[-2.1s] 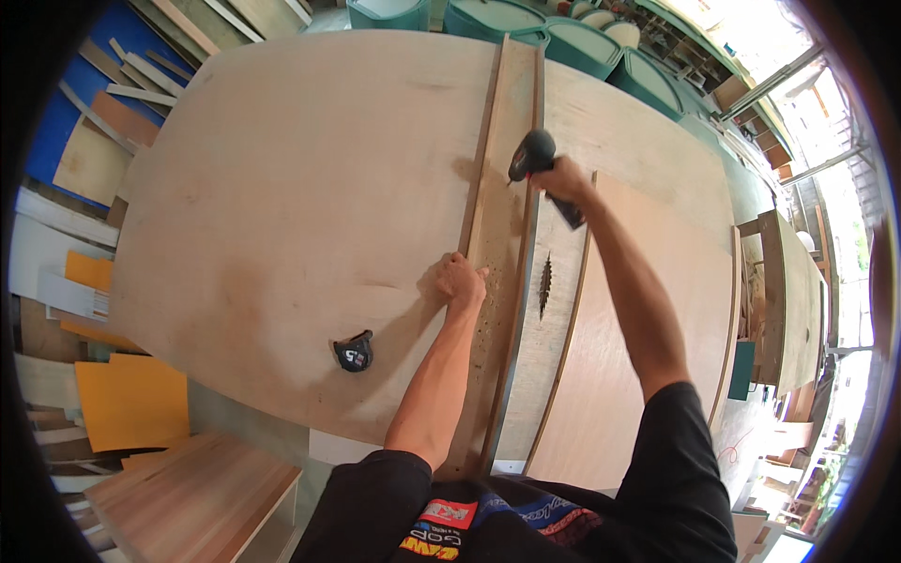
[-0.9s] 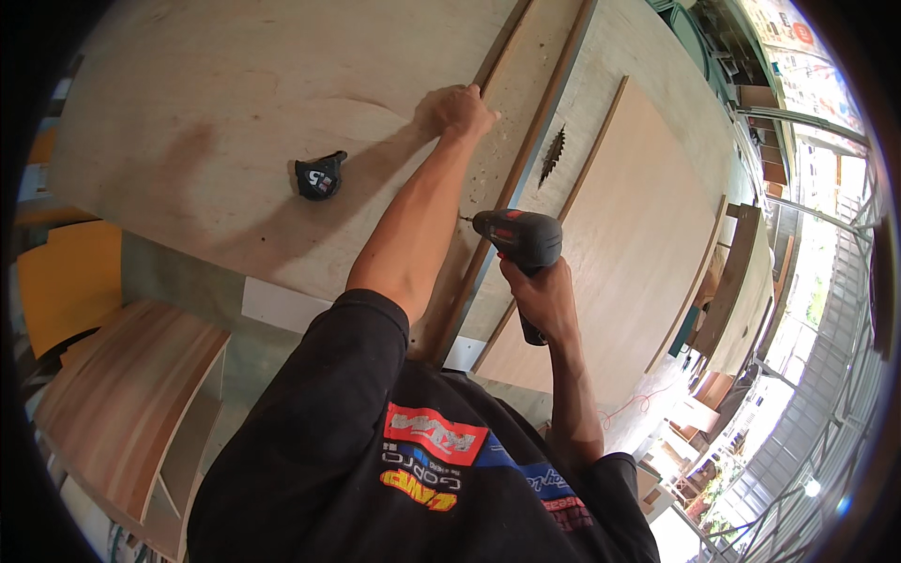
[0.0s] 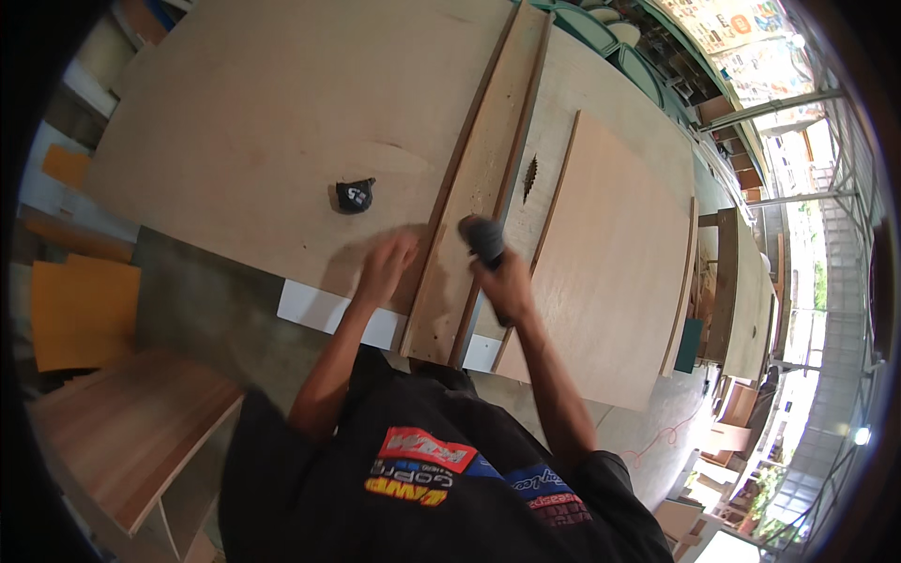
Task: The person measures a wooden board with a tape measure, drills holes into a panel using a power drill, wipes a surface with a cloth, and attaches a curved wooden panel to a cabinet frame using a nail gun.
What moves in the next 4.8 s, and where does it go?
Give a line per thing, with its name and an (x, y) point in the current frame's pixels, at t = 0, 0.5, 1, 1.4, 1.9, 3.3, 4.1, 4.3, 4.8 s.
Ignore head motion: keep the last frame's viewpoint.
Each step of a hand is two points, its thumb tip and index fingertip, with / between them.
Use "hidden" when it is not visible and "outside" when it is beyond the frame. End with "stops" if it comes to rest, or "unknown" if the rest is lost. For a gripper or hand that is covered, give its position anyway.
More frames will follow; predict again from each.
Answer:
black cordless drill: (483, 242) (345, 256) (359, 251) stops
large plywood sheet: (612, 260) (612, 260) (612, 260) (612, 260) (612, 260) (582, 347) (542, 382) (540, 373) (543, 369)
left hand: (403, 236)/(413, 249) (284, 359)/(280, 364) (366, 311)/(356, 297) (353, 321)/(354, 324) (363, 341)/(366, 343) (500, 439)/(499, 429) (482, 494)/(481, 480) (471, 487)/(474, 479) (472, 492)/(472, 483)
right hand: (475, 265)/(483, 238) (356, 276)/(347, 235) (478, 366)/(477, 353) (542, 475)/(544, 471) (563, 436)/(559, 434) (601, 427)/(594, 439) (616, 367)/(611, 366) (615, 369)/(615, 369) (619, 359)/(622, 360)

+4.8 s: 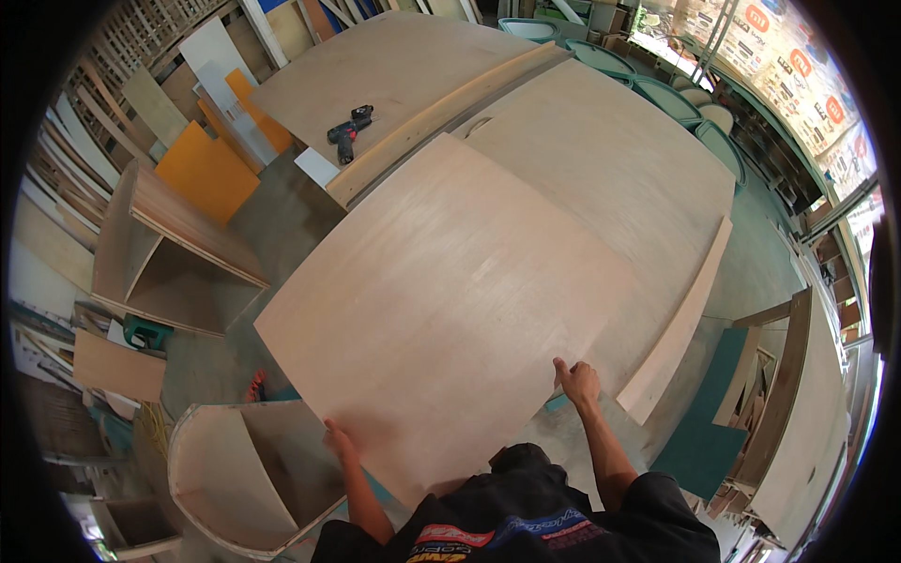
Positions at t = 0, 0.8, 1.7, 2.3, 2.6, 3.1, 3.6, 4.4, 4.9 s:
large plywood sheet: (443, 303) (454, 284) (477, 251) (513, 228) (524, 218) (544, 215) (531, 195) (556, 167) (564, 156)
left hand: (323, 417)/(339, 426) (335, 412)/(350, 424) (379, 370)/(393, 377) (419, 327)/(416, 332) (439, 304)/(434, 311) (443, 279)/(425, 296) (445, 254)/(429, 277) (484, 219)/(474, 242) (503, 198)/(492, 219)
right hand: (556, 361)/(570, 378) (578, 346)/(593, 367) (613, 294)/(625, 317) (634, 253)/(643, 272) (644, 237)/(653, 254) (627, 264)/(639, 278) (615, 297)/(624, 322) (647, 253)/(655, 275) (657, 228)/(663, 250)

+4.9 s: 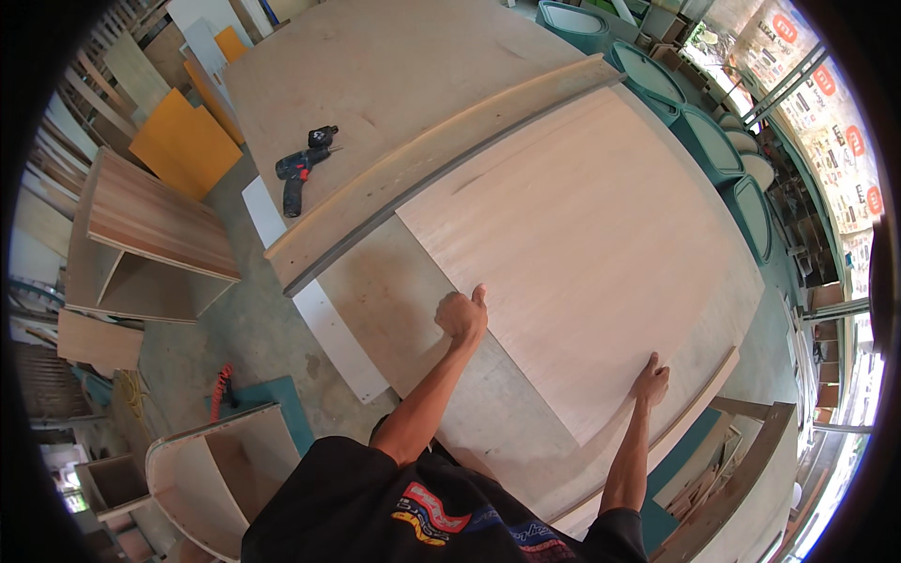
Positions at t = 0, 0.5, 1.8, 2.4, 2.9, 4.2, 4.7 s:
large plywood sheet: (574, 246) (589, 233) (600, 231) (605, 226) (616, 217) (644, 219) (636, 222)
narrow plywood strip: hidden hidden (518, 137) (523, 139) (533, 129) (602, 112) (590, 164)
left hand: (482, 287)/(463, 308) (503, 272)/(485, 291) (428, 204)/(443, 193) (438, 200)/(451, 186) (446, 187)/(464, 178) (551, 150)/(545, 138) (499, 273)/(504, 245)
right hand: (656, 353)/(653, 376) (657, 345)/(668, 357) (512, 306)/(515, 285) (522, 300)/(526, 278) (535, 289)/(542, 271) (558, 292)/(581, 282) (567, 284)/(590, 279)

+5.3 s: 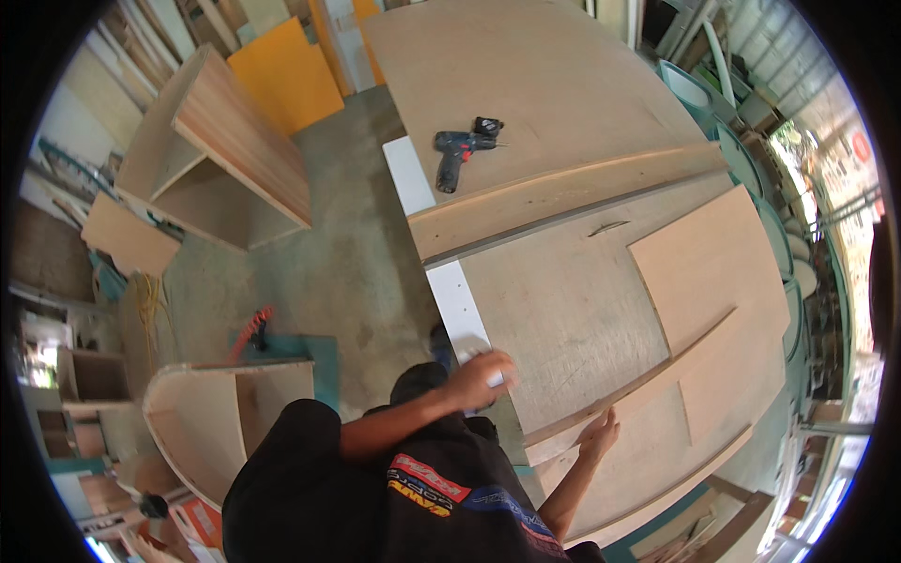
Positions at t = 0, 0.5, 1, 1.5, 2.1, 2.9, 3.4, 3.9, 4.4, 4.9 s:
narrow plywood strip: (641, 383) (654, 395) (655, 394) (673, 420) (622, 373) (436, 223) (206, 344) (200, 387) (216, 354) (227, 363)
left hand: (510, 381)/(508, 370) (464, 285)/(465, 285) (456, 218)/(443, 209) (477, 202)/(463, 187) (460, 252)/(455, 245) (353, 434)/(352, 432) (155, 423)/(157, 401) (207, 377)/(209, 376) (237, 351)/(242, 362) (236, 351)/(240, 356)
right hand: (614, 408)/(609, 405) (624, 408)/(638, 432) (638, 412)/(650, 437) (636, 447)/(649, 440) (647, 409)/(654, 418) (453, 272)/(458, 229) (315, 382)/(309, 359) (225, 355)/(207, 336) (216, 366)/(204, 357) (230, 370)/(222, 361)

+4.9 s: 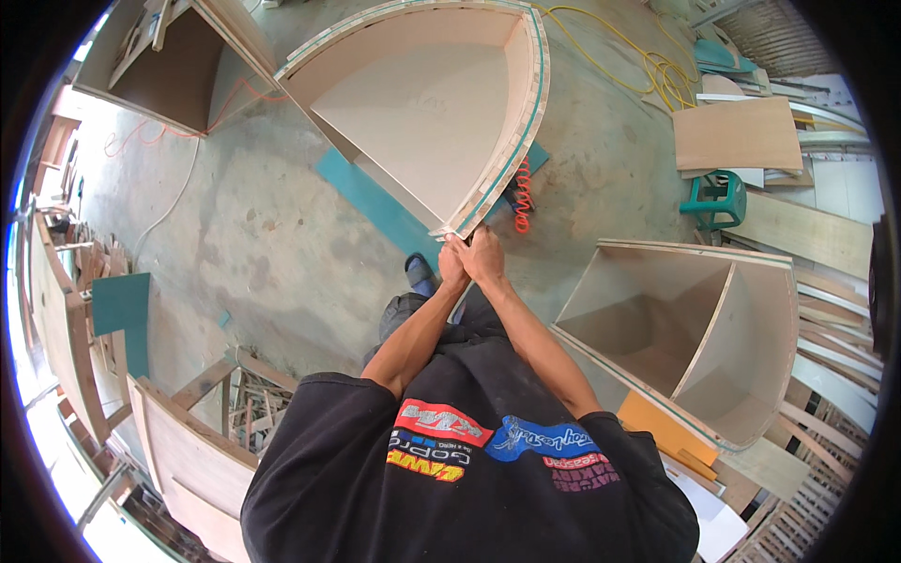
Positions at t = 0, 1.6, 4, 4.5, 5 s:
narrow plywood strip: (462, 236) (463, 223) (455, 218) (456, 217) (460, 227)
left hand: (474, 242)/(468, 235) (468, 225)/(445, 229) (458, 218)/(436, 227) (458, 218)/(436, 226) (454, 226)/(437, 230)
right hand: (448, 237)/(475, 222) (489, 222)/(472, 200) unknown

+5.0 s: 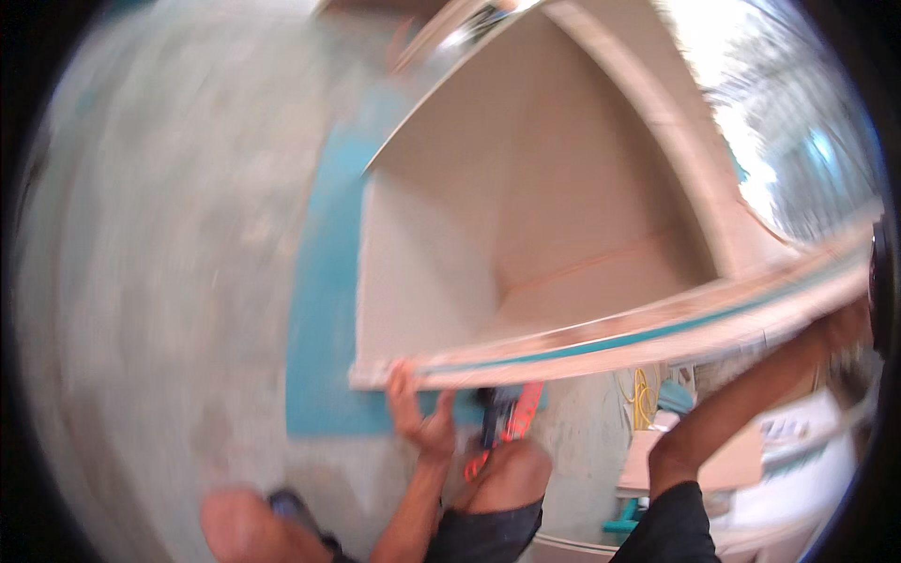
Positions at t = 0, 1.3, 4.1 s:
narrow plywood strip: (648, 352) (694, 322) (618, 310)
left hand: (451, 385)/(408, 365) (522, 363)/(531, 325) (370, 384)/(330, 374)
right hand: (864, 246)/(866, 230) (839, 233)/(859, 235) (872, 275)/(872, 256)

